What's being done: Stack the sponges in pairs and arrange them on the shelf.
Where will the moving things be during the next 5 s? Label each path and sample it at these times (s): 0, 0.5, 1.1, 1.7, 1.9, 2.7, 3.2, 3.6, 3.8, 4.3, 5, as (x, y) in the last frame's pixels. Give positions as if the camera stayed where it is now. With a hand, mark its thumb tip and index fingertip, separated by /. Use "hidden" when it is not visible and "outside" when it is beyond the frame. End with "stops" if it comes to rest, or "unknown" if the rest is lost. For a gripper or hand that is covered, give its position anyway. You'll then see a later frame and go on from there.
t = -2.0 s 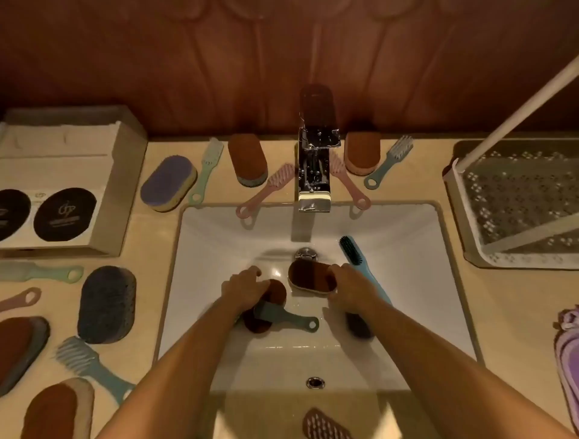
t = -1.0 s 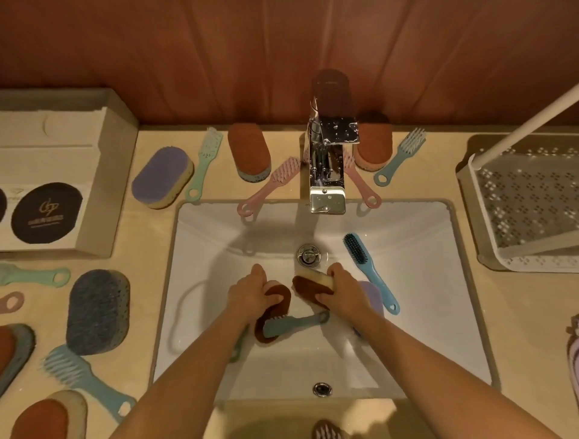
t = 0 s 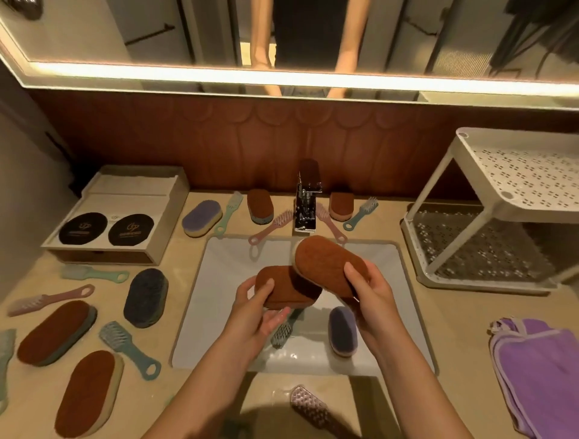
pink oval sponge with brown pad: (287, 287) (289, 285) (330, 250) (389, 157) (432, 118) (511, 118) (495, 126) stops
yellow oval sponge with brown pad: (330, 266) (327, 284) (336, 278) (385, 198) (420, 165) (486, 156) (475, 160) (490, 153) (505, 149) stops
left hand: (275, 280)/(269, 275) (279, 267)/(295, 263) (307, 244)/(322, 247) (420, 187)/(390, 160) (468, 148)/(439, 116) (508, 150)/(499, 121) (488, 153)/(476, 120) (513, 116)/(485, 99) (484, 125)/(461, 123) (295, 190)/(294, 193) (260, 210)/(247, 210)
right hand: (343, 264)/(344, 255) (351, 274)/(344, 262) (365, 269)/(356, 245) (443, 171)/(432, 151) (494, 131)/(481, 112) (552, 131)/(556, 117) (526, 145)/(531, 126) (540, 125)/(547, 105) (506, 121)/(497, 114) (350, 196)/(348, 193) (331, 205)/(344, 201)

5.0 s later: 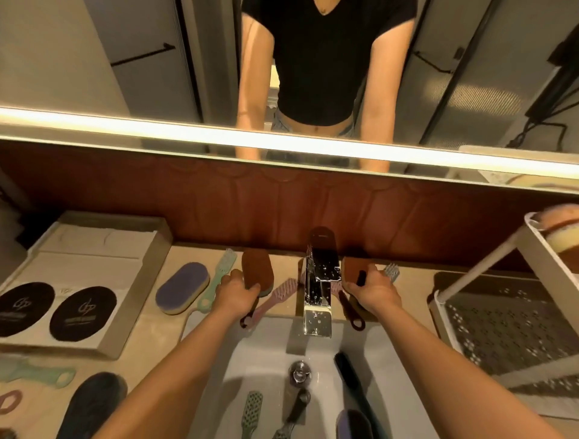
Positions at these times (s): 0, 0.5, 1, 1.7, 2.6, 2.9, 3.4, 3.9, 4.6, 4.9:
blue oval sponge with brown pad: (257, 271) (258, 265) (257, 272) (274, 401) outside outside outside (382, 407) (430, 400) (447, 324)
pink oval sponge with brown pad: (356, 272) (355, 271) (369, 277) (355, 403) outside outside outside (421, 431) outside (456, 380)
left hand: (257, 284)/(241, 279) (274, 274)/(243, 260) (269, 279)/(244, 270) (281, 410)/(289, 409) outside/(320, 436) outside/(348, 430) outside/(355, 409) (444, 434)/(398, 368) outside/(413, 392) (503, 423)/(442, 328)
right hand: (345, 280)/(359, 272) (343, 275)/(368, 258) (360, 280)/(385, 264) (354, 426)/(366, 387) outside/(394, 431) outside/(397, 427) outside outside/(474, 402) outside/(483, 373) (496, 404)/(494, 310)

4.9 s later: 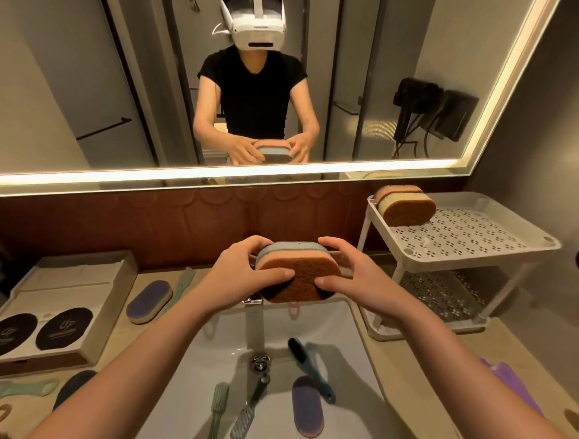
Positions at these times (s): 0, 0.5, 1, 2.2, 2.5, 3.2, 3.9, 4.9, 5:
blue oval sponge with brown pad: (292, 248) (365, 176) (425, 200) (417, 209) stops
pink oval sponge with brown pad: (299, 276) (378, 200) (439, 219) (420, 229) (425, 225) stops
pink sponge with purple and brown faces: (308, 406) (308, 406) (308, 406) (308, 406) (308, 406) (308, 406) (309, 407) (293, 379) (287, 376)
left hand: (299, 274)/(285, 248) (383, 205)/(355, 165) (434, 221)/(415, 195) (418, 224)/(404, 203) (409, 230)/(403, 216) (284, 370)/(283, 370) (298, 408)/(287, 398) (283, 373)/(289, 378) (274, 370)/(285, 371)
right hand: (312, 277)/(314, 236) (393, 205)/(388, 173) (455, 201)/(445, 195) (441, 203)/(438, 194) (412, 212)/(403, 198) (297, 382)/(289, 380) (316, 417)/(319, 396) (285, 379)/(308, 355) (290, 373)/(305, 346)

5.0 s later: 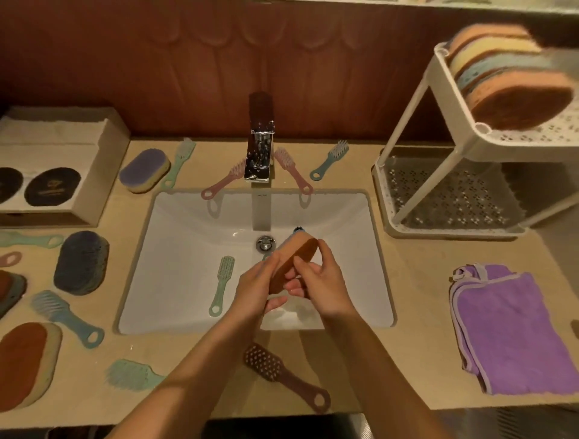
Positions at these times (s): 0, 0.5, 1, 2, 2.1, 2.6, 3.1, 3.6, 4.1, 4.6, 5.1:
pink sponge with purple and brown faces: (291, 259) (294, 237) (394, 162) (545, 108) (536, 111) (524, 119) (522, 118) (532, 116) stops
blue sponge with dark grey pad: (81, 262) (81, 262) (81, 262) (81, 262) (81, 262) (81, 262) (81, 262) (81, 262) (81, 262) (81, 262) (93, 256)
left hand: (278, 252)/(290, 255) (271, 206)/(283, 238) (370, 164)/(355, 165) (555, 102)/(557, 59) (542, 104)/(543, 68) (533, 103)/(528, 63) (528, 100)/(521, 45) (398, 132)/(388, 124) (190, 218)/(191, 205) (84, 259)/(79, 257) (103, 245)/(75, 231)
right hand: (295, 257)/(314, 233) (310, 218)/(314, 191) (434, 142)/(433, 126) outside outside outside outside/(578, 89) (436, 100)/(419, 81) (216, 194)/(211, 186) (132, 229)/(138, 221) (134, 198)/(127, 173)

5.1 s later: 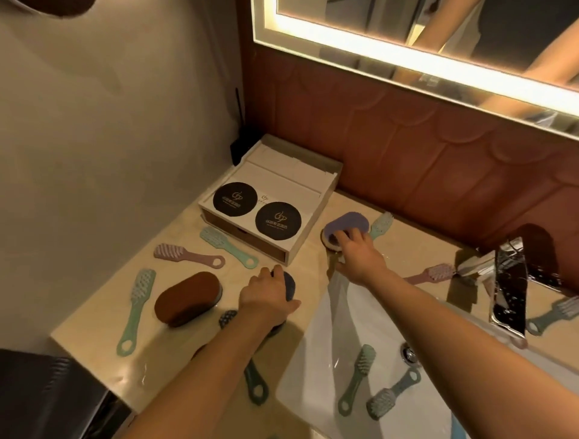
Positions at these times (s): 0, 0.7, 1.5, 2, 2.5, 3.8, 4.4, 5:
blue sponge with dark grey pad: (279, 297) (278, 301) (292, 307) (395, 353) (489, 411) outside outside outside
yellow sponge with purple and brown faces: (345, 230) (349, 229) (394, 294) (507, 369) (566, 427) (575, 425) (552, 415) outside
left hand: (300, 299)/(277, 268) (297, 294)/(279, 264) (316, 304)/(301, 272) (408, 338)/(395, 338) (497, 399)/(496, 388) outside outside outside
right hand: (335, 261)/(336, 233) (335, 246)/(329, 230) (405, 291)/(415, 269) (576, 398)/outside outside outside outside outside

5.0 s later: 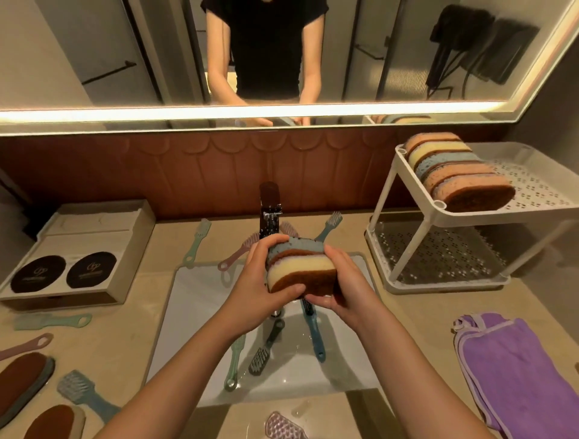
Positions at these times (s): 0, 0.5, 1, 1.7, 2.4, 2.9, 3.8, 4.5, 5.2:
blue sponge with dark grey pad: (296, 249) (321, 199) (396, 104) (521, 90) (511, 125) (507, 127) (517, 129) (537, 114) hidden
yellow sponge with purple and brown faces: (302, 274) (328, 229) (400, 136) (534, 116) (514, 145) (507, 148) (513, 149) (549, 132) hidden
left hand: (308, 284)/(293, 236) (305, 201)/(309, 206) (382, 122)/(346, 102) (520, 120)/(485, 84) (500, 149)/(475, 126) (490, 148)/(470, 133) (497, 136)/(484, 133) (398, 182)/(388, 177) (139, 338)/(134, 326)
right hand: (321, 244)/(314, 246) (348, 194)/(344, 187) (422, 114)/(416, 117) (547, 103)/(522, 110) (535, 132)/(527, 137) (519, 137)/(516, 138) (517, 139)/(527, 137) (419, 152)/(406, 158) (154, 313)/(158, 303)

